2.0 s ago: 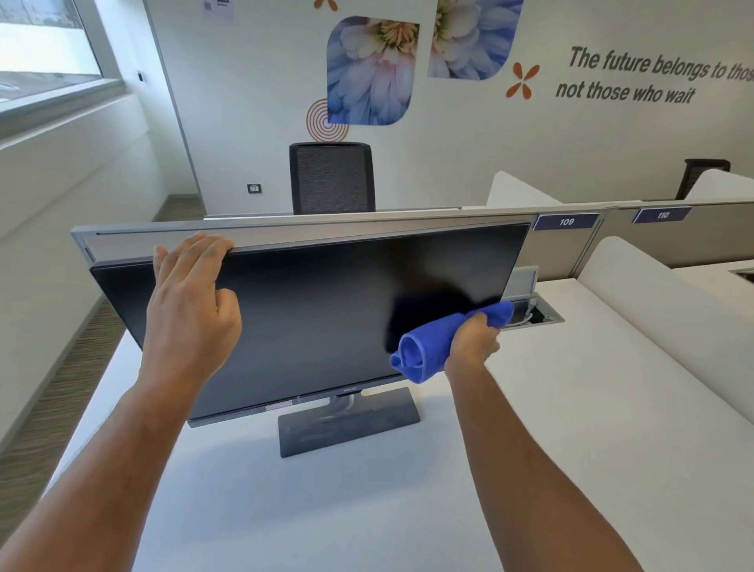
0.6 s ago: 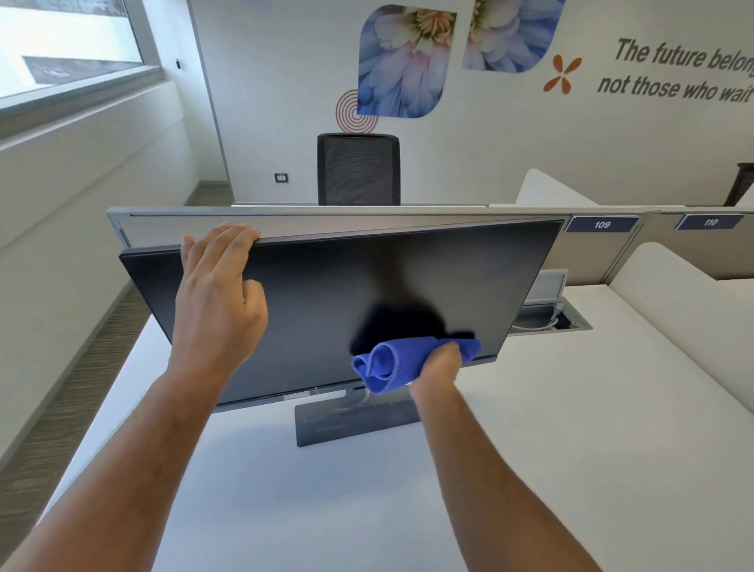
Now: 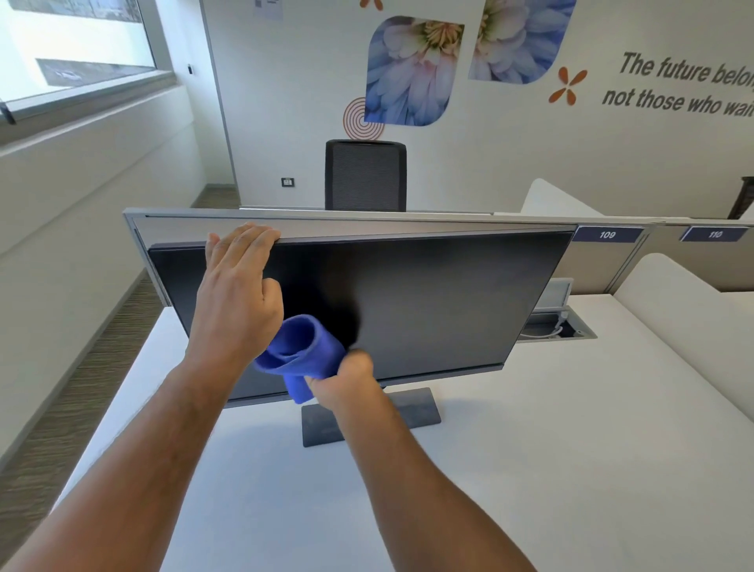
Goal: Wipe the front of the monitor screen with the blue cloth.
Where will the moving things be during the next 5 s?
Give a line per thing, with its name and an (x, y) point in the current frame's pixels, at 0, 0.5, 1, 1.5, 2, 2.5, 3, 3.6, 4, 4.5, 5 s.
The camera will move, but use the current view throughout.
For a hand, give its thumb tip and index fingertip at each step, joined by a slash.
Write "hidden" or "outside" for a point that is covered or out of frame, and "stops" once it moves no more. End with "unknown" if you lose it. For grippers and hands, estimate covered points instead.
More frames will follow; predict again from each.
blue cloth: (303, 351) (479, 307) (362, 308) (461, 280) (451, 355) (487, 285) (324, 277) (473, 278) (495, 277) (318, 287) (492, 270)
left hand: (251, 285)/(269, 236) (251, 283)/(271, 235) (248, 286)/(267, 237) (251, 283)/(270, 235) (251, 285)/(272, 238) (252, 282)/(270, 236) (273, 245)/(276, 239) (269, 244)/(277, 234) (264, 248)/(272, 235) (267, 251)/(272, 235) (268, 254)/(274, 232)
right hand: (344, 359)/(331, 350) (510, 310)/(502, 299) (350, 313)/(397, 268) (485, 257)/(526, 237) (479, 335)/(472, 338) (511, 260)/(540, 247) (281, 297)/(289, 254) (478, 259)/(523, 237) (521, 251)/(553, 247) (297, 299)/(293, 256) (503, 267)/(531, 231)

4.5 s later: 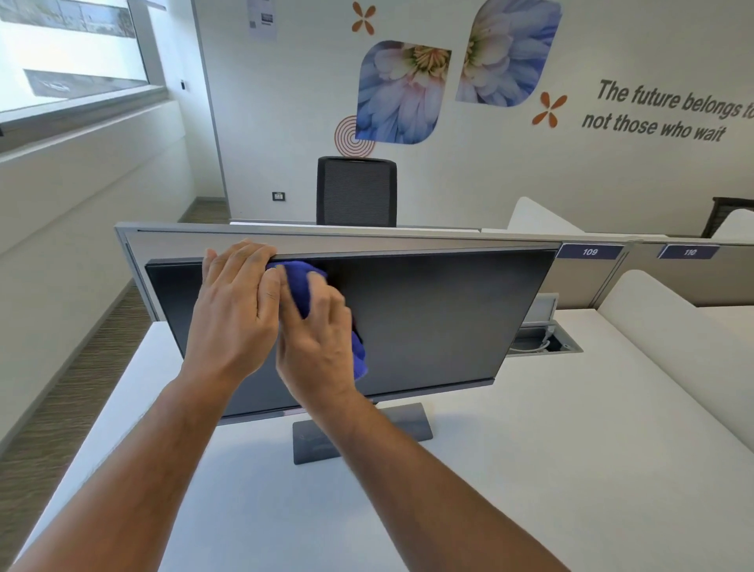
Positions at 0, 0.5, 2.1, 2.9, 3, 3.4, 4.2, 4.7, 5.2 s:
blue cloth: (313, 304) (482, 287) (294, 365) (290, 393) (294, 395) (422, 383) (481, 312) (499, 421) (406, 439)
left hand: (265, 269)/(269, 253) (265, 272)/(271, 250) (254, 272)/(264, 252) (253, 291)/(267, 252) (253, 292)/(267, 251) (255, 296)/(269, 251) (256, 296)/(269, 252) (253, 299)/(269, 252) (253, 302)/(269, 257)
right hand: (293, 315)/(290, 274) (492, 284)/(519, 251) (245, 395)/(223, 380) (247, 414)/(216, 391) (265, 414)/(234, 396) (430, 388)/(421, 370) (494, 301)/(522, 288) (500, 410)/(497, 392) (388, 433)/(386, 411)

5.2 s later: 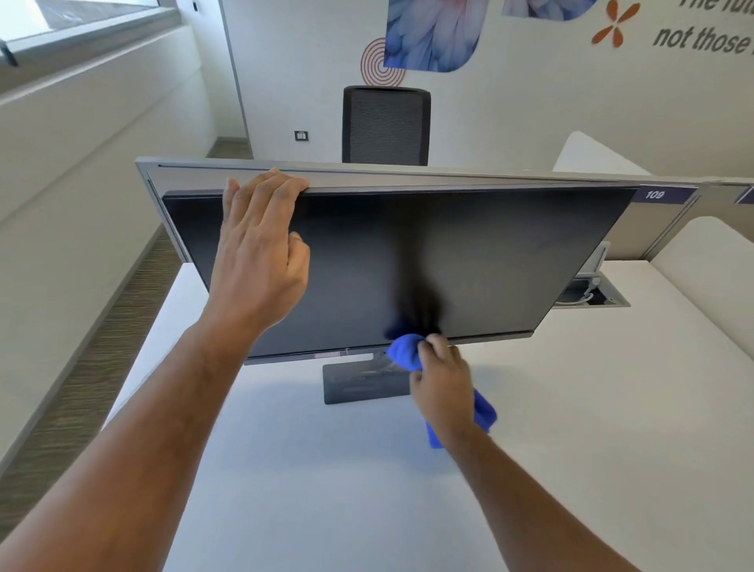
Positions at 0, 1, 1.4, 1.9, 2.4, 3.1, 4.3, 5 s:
blue cloth: (438, 387) (403, 372) (544, 394) (424, 408) (390, 401) (413, 397) (425, 382) (363, 402)
black BenQ monitor: (389, 275) (381, 271) (387, 273) (388, 268) (387, 264) (379, 261) stops
right hand: (419, 380)/(418, 359) (386, 380)/(370, 361) (537, 384)/(537, 368) (429, 375)/(430, 362) (376, 397)/(366, 368) (395, 373)/(392, 372) (398, 368)/(397, 375) (348, 410)/(324, 390)

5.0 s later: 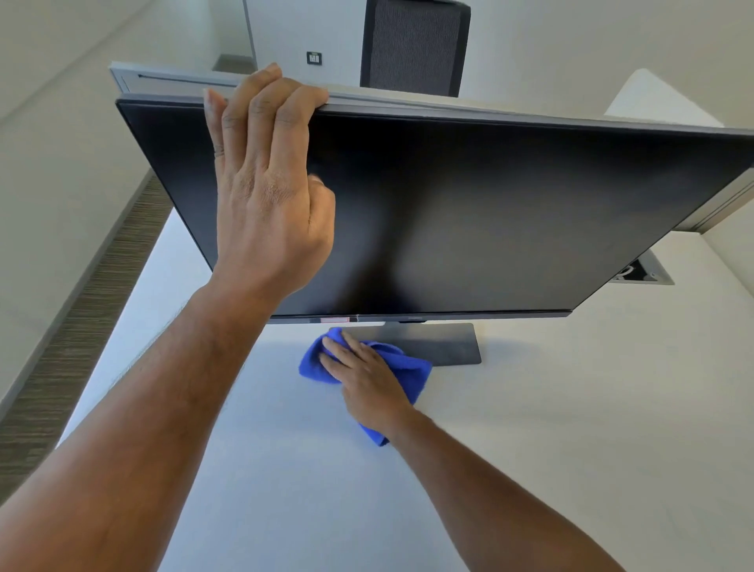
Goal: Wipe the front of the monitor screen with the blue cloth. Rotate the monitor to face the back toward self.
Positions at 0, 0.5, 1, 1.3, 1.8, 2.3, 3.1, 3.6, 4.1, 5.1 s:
blue cloth: (371, 372) (402, 379) (492, 383) (419, 390) (485, 386) (362, 378) (580, 483) (566, 511) (601, 525) (610, 528)
black BenQ monitor: (418, 218) (432, 223) (437, 227) (437, 229) (437, 233) (438, 233) (432, 244) (429, 250) (436, 254) (440, 248)
left hand: (298, 185)/(311, 100) (299, 190)/(315, 103) (294, 195)/(314, 103) (292, 196)/(312, 102) (290, 198)/(312, 98) (287, 199)/(309, 101) (287, 201)/(308, 90) (294, 211)/(303, 85) (296, 216)/(298, 81) (408, 201)/(332, 119)
right hand: (355, 379)/(329, 356) (374, 370)/(369, 336) (472, 366)/(466, 331) (393, 393)/(382, 354) (463, 363)/(474, 337) (344, 376)/(318, 350) (562, 432)/(550, 416) (506, 469)/(533, 451) (547, 479)/(563, 429) (732, 217)/(696, 225)

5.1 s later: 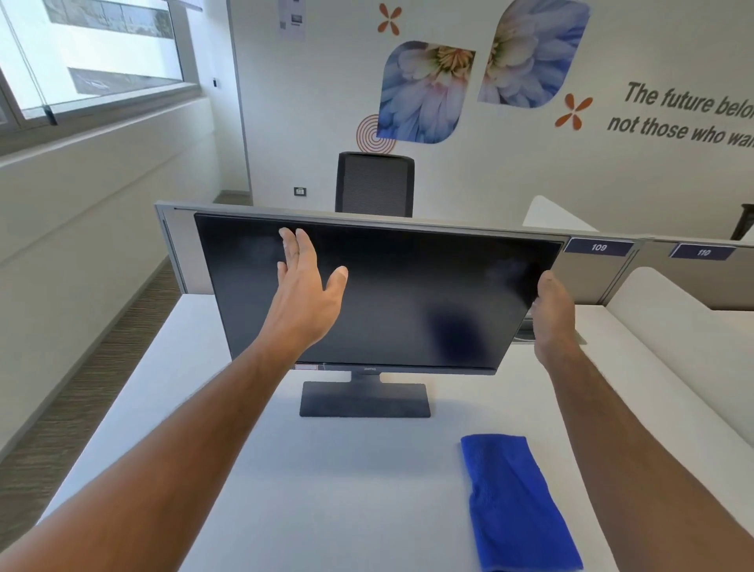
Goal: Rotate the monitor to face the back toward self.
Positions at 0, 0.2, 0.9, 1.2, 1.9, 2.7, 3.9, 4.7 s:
black BenQ monitor: (371, 300) (377, 304) (407, 339) (381, 347) (311, 334) (317, 324) (348, 285) (350, 285)
left hand: (344, 267)/(302, 228) (334, 250)/(299, 220) (391, 248)/(377, 237) (370, 251)/(387, 264) (119, 258)/(212, 281) (102, 286)/(151, 286) (176, 230)/(209, 236) (181, 236)/(188, 223)
right hand: (543, 275)/(530, 281) (554, 298)/(537, 307) (481, 442)/(526, 408) (366, 505)/(439, 430) (156, 478)/(195, 396) (360, 379)/(356, 378) (410, 344)/(407, 345) (436, 390)/(433, 384)

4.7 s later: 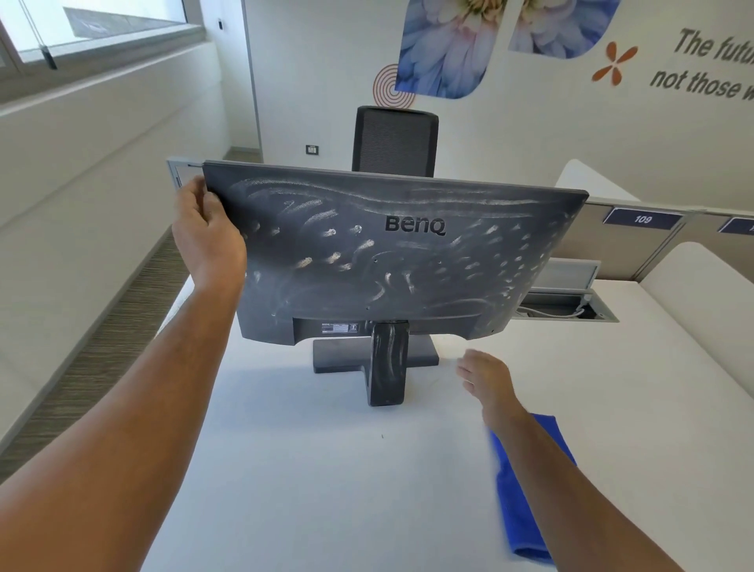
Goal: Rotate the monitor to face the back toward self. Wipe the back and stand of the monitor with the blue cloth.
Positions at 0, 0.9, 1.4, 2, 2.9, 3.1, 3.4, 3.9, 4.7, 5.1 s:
blue cloth: (524, 486) (498, 417) (229, 137) (249, 198) (262, 224) (275, 226) (257, 191) (215, 269) (206, 282) (179, 228)
black BenQ monitor: (386, 256) (392, 258) (392, 264) (383, 250) (382, 248) (384, 246) (383, 244) (372, 246) (364, 248) (362, 247)
left hand: (205, 198)/(211, 183) (207, 207)/(204, 148) (188, 201)/(209, 153) (198, 173)/(221, 152) (198, 140)/(235, 161) (193, 137)/(234, 159) (178, 131)/(233, 158) (177, 139)/(233, 162) (179, 143)/(231, 163) (183, 145)/(234, 162)
right hand: (468, 367)/(463, 361) (498, 401)/(501, 377) (307, 186)/(294, 149) (290, 247)/(244, 214) (312, 275)/(266, 241) (358, 280)/(320, 247) (304, 227)/(277, 191) (299, 303)/(262, 282) (269, 314)/(243, 291) (311, 269)/(275, 243)

